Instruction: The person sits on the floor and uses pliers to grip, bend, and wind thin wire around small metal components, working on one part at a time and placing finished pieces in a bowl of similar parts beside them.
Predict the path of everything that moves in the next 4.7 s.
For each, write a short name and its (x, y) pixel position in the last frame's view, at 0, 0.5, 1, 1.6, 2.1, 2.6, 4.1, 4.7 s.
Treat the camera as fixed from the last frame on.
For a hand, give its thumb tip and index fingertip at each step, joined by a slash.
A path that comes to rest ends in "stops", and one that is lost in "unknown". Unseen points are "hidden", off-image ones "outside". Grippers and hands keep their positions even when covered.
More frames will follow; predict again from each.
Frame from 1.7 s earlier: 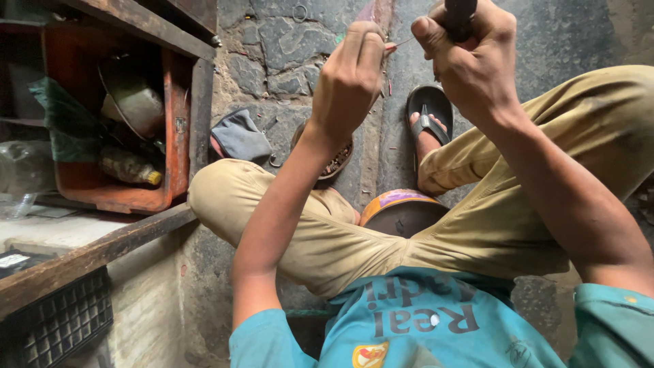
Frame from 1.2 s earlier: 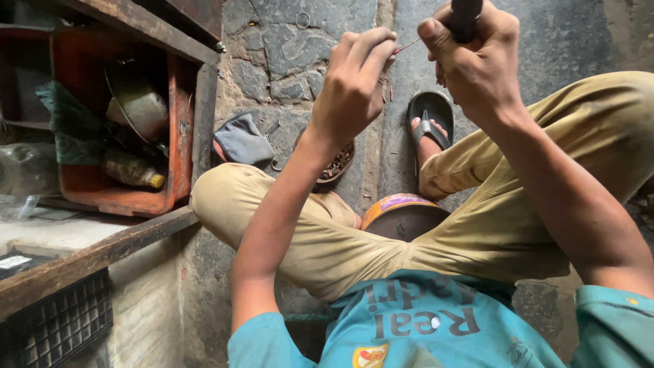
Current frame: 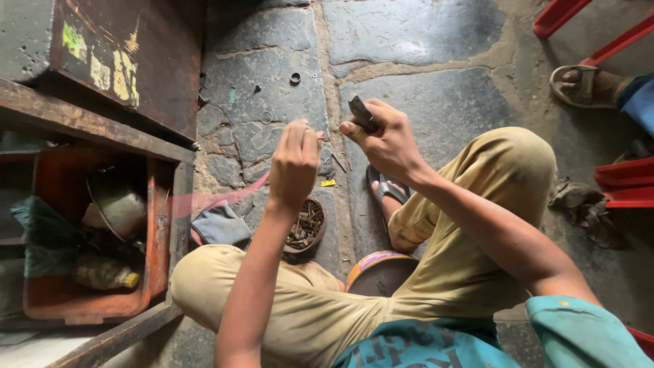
pliers with pink-red handles: (366, 119) (366, 118) (362, 118) (358, 122) (357, 129) (355, 132) (350, 143) (347, 141)
left hand: (316, 134)/(310, 136) (314, 147)/(321, 124) (311, 140)/(312, 131) (321, 144)/(320, 139) (321, 139)/(318, 126) (309, 147)/(319, 130) (315, 141)/(315, 134) (313, 144)/(314, 136)
right hand: (343, 127)/(357, 129) (345, 124)/(358, 123) (341, 123)/(351, 121) (335, 135)/(345, 125) (337, 139)/(342, 129) (335, 139)/(343, 130) (345, 145)/(344, 135) (348, 145)/(344, 134)

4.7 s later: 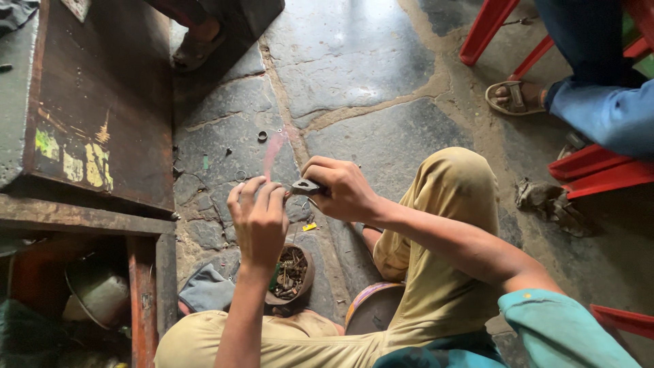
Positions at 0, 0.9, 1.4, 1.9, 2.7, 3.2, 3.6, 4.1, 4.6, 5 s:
pliers with pink-red handles: (311, 188) (314, 189) (315, 188) (317, 188) (316, 186) (315, 190) (316, 188) (319, 184) (335, 158) (326, 167)
thin red wire: (285, 191) (284, 195) (282, 193) (281, 195) (293, 189) (284, 197) (285, 198) (294, 200) (302, 192) (290, 186)
left hand: (282, 196)/(281, 188) (281, 196)/(277, 183) (276, 198)/(274, 190) (282, 194)/(267, 196) (285, 201)/(290, 187) (277, 199)/(276, 199) (281, 198)/(272, 206) (294, 200)/(285, 196) (298, 208)/(301, 199) (279, 204)/(283, 188)
right hand: (313, 191)/(307, 182) (314, 192)/(309, 184) (311, 190)/(308, 183) (306, 190)/(307, 183) (316, 188)/(310, 182) (316, 189)/(310, 184) (315, 187)/(312, 182) (314, 187)/(305, 177) (317, 167)/(322, 164) (311, 172)/(317, 166)

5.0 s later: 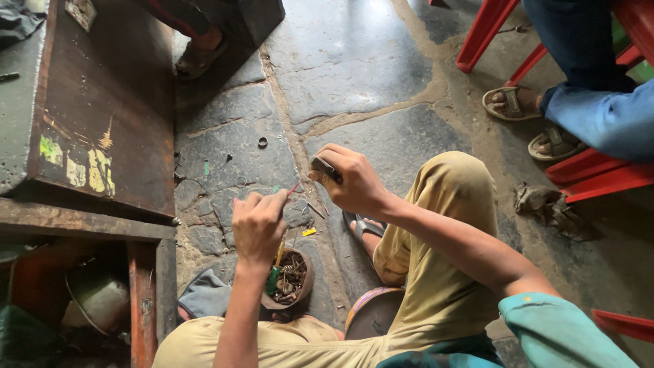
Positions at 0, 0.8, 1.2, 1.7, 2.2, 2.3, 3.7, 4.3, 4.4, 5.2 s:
pliers with pink-red handles: (328, 171) (328, 176) (322, 185) (320, 190) (317, 195) (316, 197) (314, 196) (312, 199) stops
left hand: (281, 207)/(285, 191) (298, 203)/(296, 184) (295, 201)/(292, 196) (296, 197)/(284, 194) (292, 203)/(294, 194) (290, 201)/(288, 194) (285, 203)/(287, 190) (287, 200)/(284, 200) (286, 196)/(278, 198) (290, 202)/(294, 189)
right hand: (313, 176)/(319, 170) (314, 178)/(315, 169) (321, 189)/(311, 177) (321, 193)/(308, 179) (322, 198)/(306, 185) (321, 198)/(305, 186) (314, 198)/(308, 187) (317, 198)/(314, 190) stops

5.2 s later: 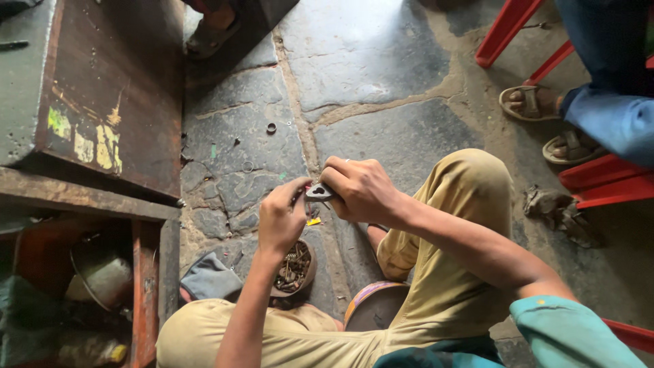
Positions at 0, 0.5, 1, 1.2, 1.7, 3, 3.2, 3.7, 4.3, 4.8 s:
pliers with pink-red handles: (324, 192) (325, 191) (327, 192) (327, 191) (340, 172) (318, 176) (316, 177) (320, 179) (317, 184) (321, 200)
thin red wire: (306, 188) (305, 188) (304, 188) (305, 188) (317, 189) (295, 180) (297, 184) (296, 193) (298, 197) (304, 211)
left hand: (303, 191)/(308, 178) (296, 194)/(299, 183) (304, 188)/(295, 189) (305, 187)/(295, 190) (309, 193)/(314, 185) (290, 181)/(293, 173) (295, 185)/(297, 176) (298, 196)/(298, 186) (296, 201)/(297, 194) (304, 214)/(293, 211)
right hand: (332, 193)/(329, 182) (331, 191)/(329, 180) (335, 193)/(329, 182) (334, 191)/(330, 181) (322, 178)/(340, 171) (318, 188)/(315, 173) (323, 184)/(316, 159) (328, 180)/(315, 148) (325, 186)/(324, 173) (319, 215)/(329, 208)

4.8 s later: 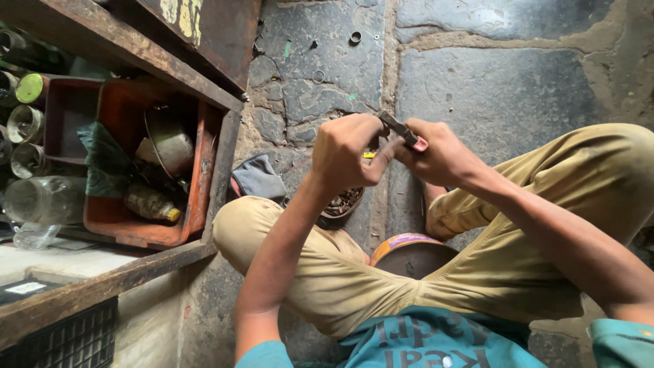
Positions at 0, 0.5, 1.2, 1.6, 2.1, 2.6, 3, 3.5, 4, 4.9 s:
pliers with pink-red handles: (404, 133) (403, 132) (404, 125) (409, 128) (448, 78) (418, 104) (420, 102) (400, 192) (389, 218) (389, 218)
thin red wire: (385, 139) (389, 142) (388, 135) (392, 136) (413, 130) (396, 100) (403, 112) (397, 107) (388, 117) (372, 116)
left hand: (389, 143)/(378, 136) (380, 140)/(382, 137) (389, 124)/(384, 125) (399, 129)/(389, 128) (405, 128)/(405, 128) (387, 104)/(394, 94) (395, 111)/(400, 101) (388, 118)/(398, 102) (378, 127)/(387, 117) (361, 128)/(372, 123)
right hand: (396, 149)/(409, 144) (390, 155)/(404, 149) (390, 147)/(404, 156) (394, 141)/(410, 156) (422, 103)/(420, 106) (411, 124)/(412, 124) (406, 116)/(415, 100) (389, 194)/(412, 180) (366, 184)/(378, 170) (384, 106)/(377, 97)

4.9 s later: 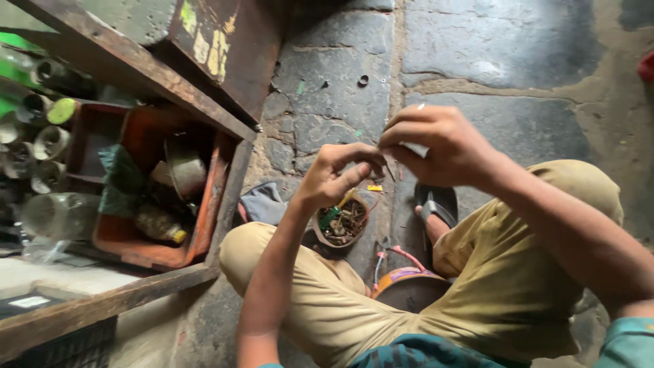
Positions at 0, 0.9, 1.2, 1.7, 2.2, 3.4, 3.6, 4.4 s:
thin red wire: (378, 158) (379, 149) (388, 154) (393, 146) (389, 148) stops
left hand: (368, 168)/(378, 163) (371, 151)/(374, 148) (385, 155)/(377, 152) (383, 158)/(392, 144) (382, 154)/(385, 145) (380, 157)/(384, 150) (384, 158)/(380, 153) (383, 158)/(385, 153)
right hand: (389, 150)/(383, 143) (402, 148)/(410, 141) (406, 144)/(413, 138) (404, 144)/(410, 135) (403, 146)/(405, 136) (395, 153)/(394, 145) stops

